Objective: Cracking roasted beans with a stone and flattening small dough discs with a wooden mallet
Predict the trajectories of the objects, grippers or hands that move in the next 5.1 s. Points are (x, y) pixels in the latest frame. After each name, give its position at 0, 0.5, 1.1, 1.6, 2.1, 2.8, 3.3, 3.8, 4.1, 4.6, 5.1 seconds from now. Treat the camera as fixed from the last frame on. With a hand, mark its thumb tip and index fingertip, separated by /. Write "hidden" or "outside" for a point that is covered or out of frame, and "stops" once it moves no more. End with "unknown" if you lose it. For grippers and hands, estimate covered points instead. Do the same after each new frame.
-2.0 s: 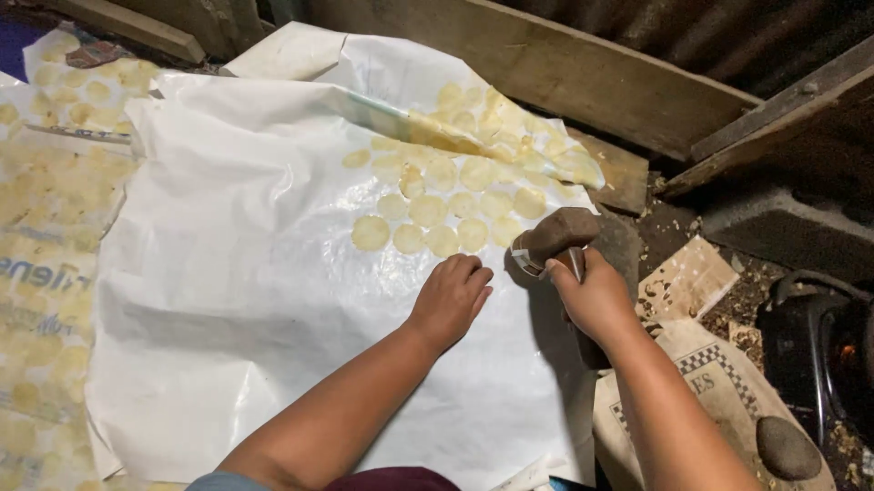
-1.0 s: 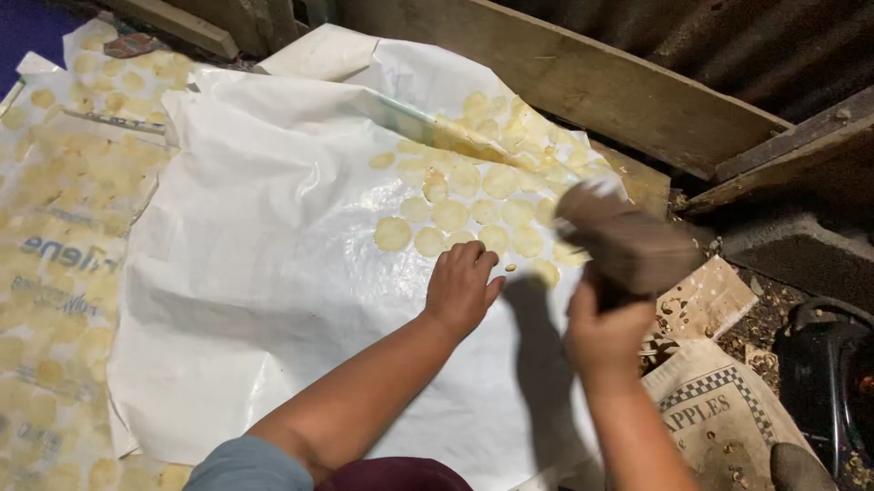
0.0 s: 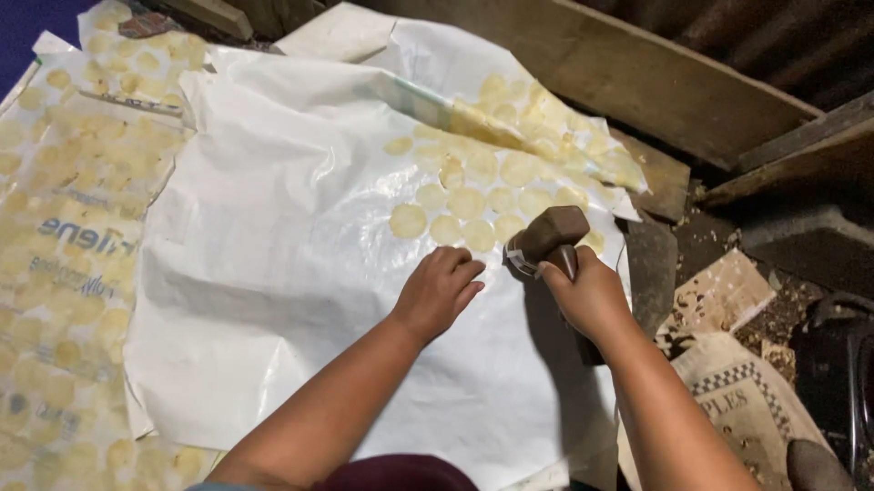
brown mallet: (559, 255) (593, 233) (549, 260) (511, 287) (537, 257) (470, 269) (594, 233) (487, 247) (482, 282) (518, 334) (517, 339)
left hand: (482, 284)/(482, 266) (487, 268)/(483, 264) (470, 268)/(476, 251) (450, 229)/(451, 213) (430, 262)/(431, 255) (411, 270)/(414, 261) (437, 271)/(434, 241) (399, 305)/(409, 298) (314, 299)/(312, 274) (334, 386)/(318, 350) outside/(325, 442)
right hand: (540, 269)/(568, 269) (566, 257)/(591, 258) (532, 274)/(558, 282) (507, 302)/(544, 285) (515, 274)/(541, 271) (463, 287)/(497, 274) (542, 253)/(558, 245) (468, 276)/(499, 269) (469, 300)/(497, 294) (511, 358)/(541, 344) (513, 355)/(541, 341)

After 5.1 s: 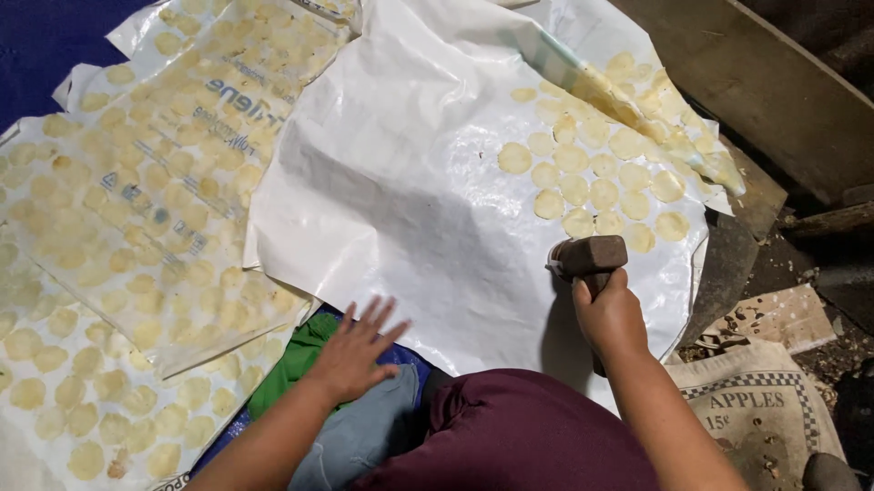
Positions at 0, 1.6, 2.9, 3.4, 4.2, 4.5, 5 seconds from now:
brown mallet: (593, 271) (638, 276) (705, 276) stops
white plastic sheet with flattened discs: (481, 177) (547, 139) outside stops
left hand: (395, 361)/(398, 314) (651, 63)/(648, 76) (562, 354)/(585, 321) outside outside outside outside
right hand: (582, 288)/(608, 286) (619, 290)/(639, 279) outside outside outside outside outside

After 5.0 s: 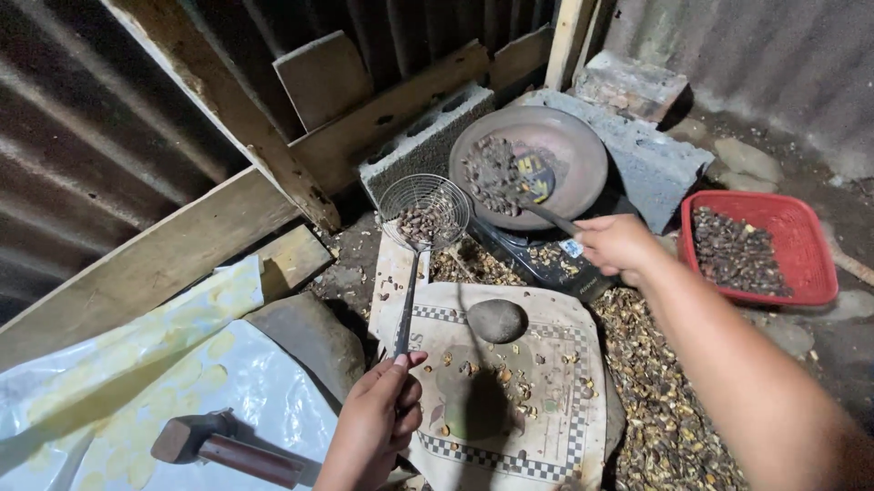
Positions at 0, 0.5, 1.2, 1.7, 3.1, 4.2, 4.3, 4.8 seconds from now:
wire skimmer with long metal handle: (423, 213) (418, 214) (412, 207) (435, 196) (511, 179) (504, 179) stops
perforated metal spatula: (512, 177) (537, 130) (529, 152) (532, 154) (733, 199) stops
handful of roasted beans: hidden hidden hidden hidden hidden (513, 192) (511, 194) (503, 377)
left hand: (397, 361)/(423, 357) (386, 361)/(413, 358) (377, 356)/(408, 353) (392, 352)/(422, 350) (463, 377)/(469, 375) (409, 290)/(425, 283) (414, 273)/(433, 264) (428, 368)/(439, 364)
right hand: (581, 236)/(574, 229) (629, 233)/(623, 211) (621, 243)/(611, 218) (612, 256)/(609, 233) (619, 265)/(600, 245) (514, 182)/(512, 180) (504, 184)/(507, 180) (507, 366)/(509, 372)

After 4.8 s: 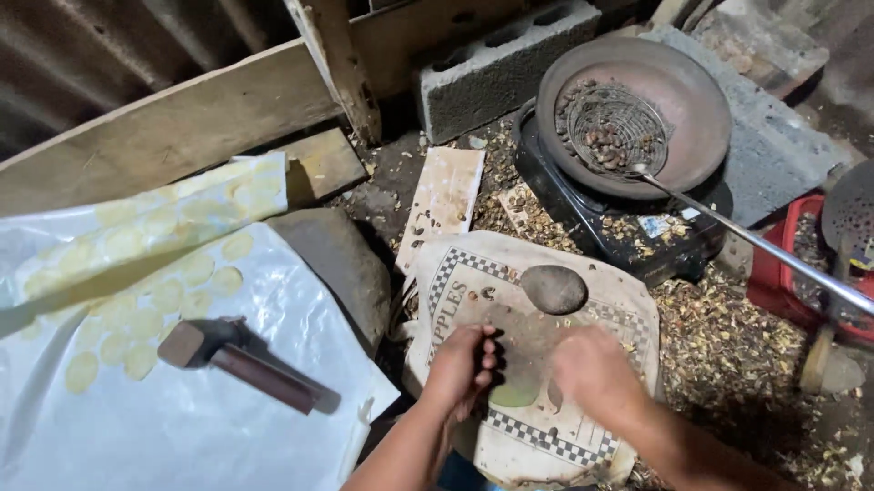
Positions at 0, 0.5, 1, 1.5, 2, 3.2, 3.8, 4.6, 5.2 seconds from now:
round grey stone: (553, 288) (578, 307) (589, 319) (589, 319) (589, 319) (582, 349) (562, 352) (531, 334) (543, 342)
beige cloth printed APPLES: (533, 355) (533, 355) (532, 343) (490, 328) (536, 343) stops
handful of roasted beans: (563, 357) hidden hidden hidden hidden (525, 351) (529, 356) (519, 357) (512, 358)
left hand: (480, 329)/(492, 327) (541, 358)/(547, 341) (532, 350)/(538, 335) (536, 346)/(541, 334) (534, 337)/(539, 327) (524, 359)/(522, 340) (528, 355)/(521, 346) (505, 358)/(499, 334) (509, 353)/(502, 344)
right hand: (570, 348)/(570, 354) (565, 320)/(565, 291) (539, 285)/(518, 257) (542, 316)/(516, 302) (499, 231)/(498, 233) (566, 366)/(569, 325) (551, 368)/(557, 333) (517, 358)/(531, 330) (528, 359)/(540, 328)

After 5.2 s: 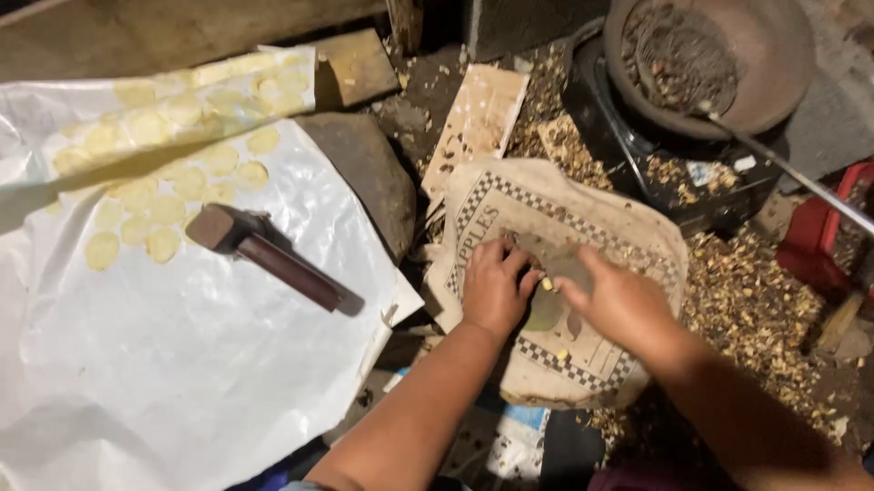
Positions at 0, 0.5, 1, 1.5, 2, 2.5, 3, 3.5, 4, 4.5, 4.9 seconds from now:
round grey stone: (574, 273) (557, 269) (549, 273) (550, 273) (593, 248) (568, 239) (539, 268) (553, 251) (532, 263) (551, 258) (644, 258)
left hand: (538, 280)/(532, 270) (518, 275)/(517, 259) (517, 276)/(514, 265) (513, 274)/(520, 253) (529, 268)/(523, 259) (530, 263)/(526, 257) (515, 274)/(515, 258) (521, 282)/(506, 244) (519, 280)/(491, 238) (529, 286)/(494, 240) (513, 278)/(517, 263)
right hand: (559, 285)/(574, 257) (541, 277)/(561, 253) (544, 285)/(543, 254) (542, 291)/(548, 252) (573, 258)/(590, 228) (554, 250)/(569, 224) (537, 277)/(543, 241) (546, 264)/(560, 239) (529, 274)/(528, 238) (547, 270)/(562, 239) (579, 276)/(573, 257)

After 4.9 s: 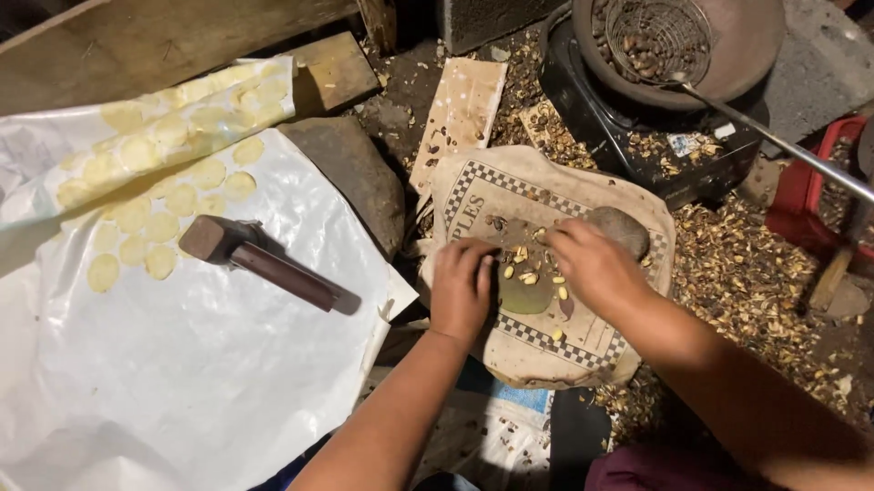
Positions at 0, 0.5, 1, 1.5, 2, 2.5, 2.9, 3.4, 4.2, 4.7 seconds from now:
brown mallet: (251, 256) (251, 256) (251, 256) (251, 256) (251, 256) (251, 256) (251, 256) (251, 256) (243, 257) (208, 232)
handful of roasted beans: (530, 274) (514, 272) (499, 270) (542, 282) (551, 298) (541, 299) (527, 304) (511, 305) hidden hidden
left hand: (492, 263)/(495, 249) (522, 265)/(525, 260) (487, 276)/(487, 264) (509, 297)/(509, 292) (502, 276)/(504, 268) (516, 288)/(506, 279) (493, 271)/(494, 291) (502, 276)/(525, 274) (65, 313)/(84, 300) (181, 272)/(180, 273)
right hand: (557, 257)/(551, 239) (560, 282)/(561, 272) (527, 283)/(524, 280) (575, 272)/(567, 267) (575, 301)/(566, 299) (557, 326)/(553, 316) (538, 321)/(531, 315) (546, 309)/(517, 290) (235, 284)/(254, 247) (181, 258)/(214, 254)

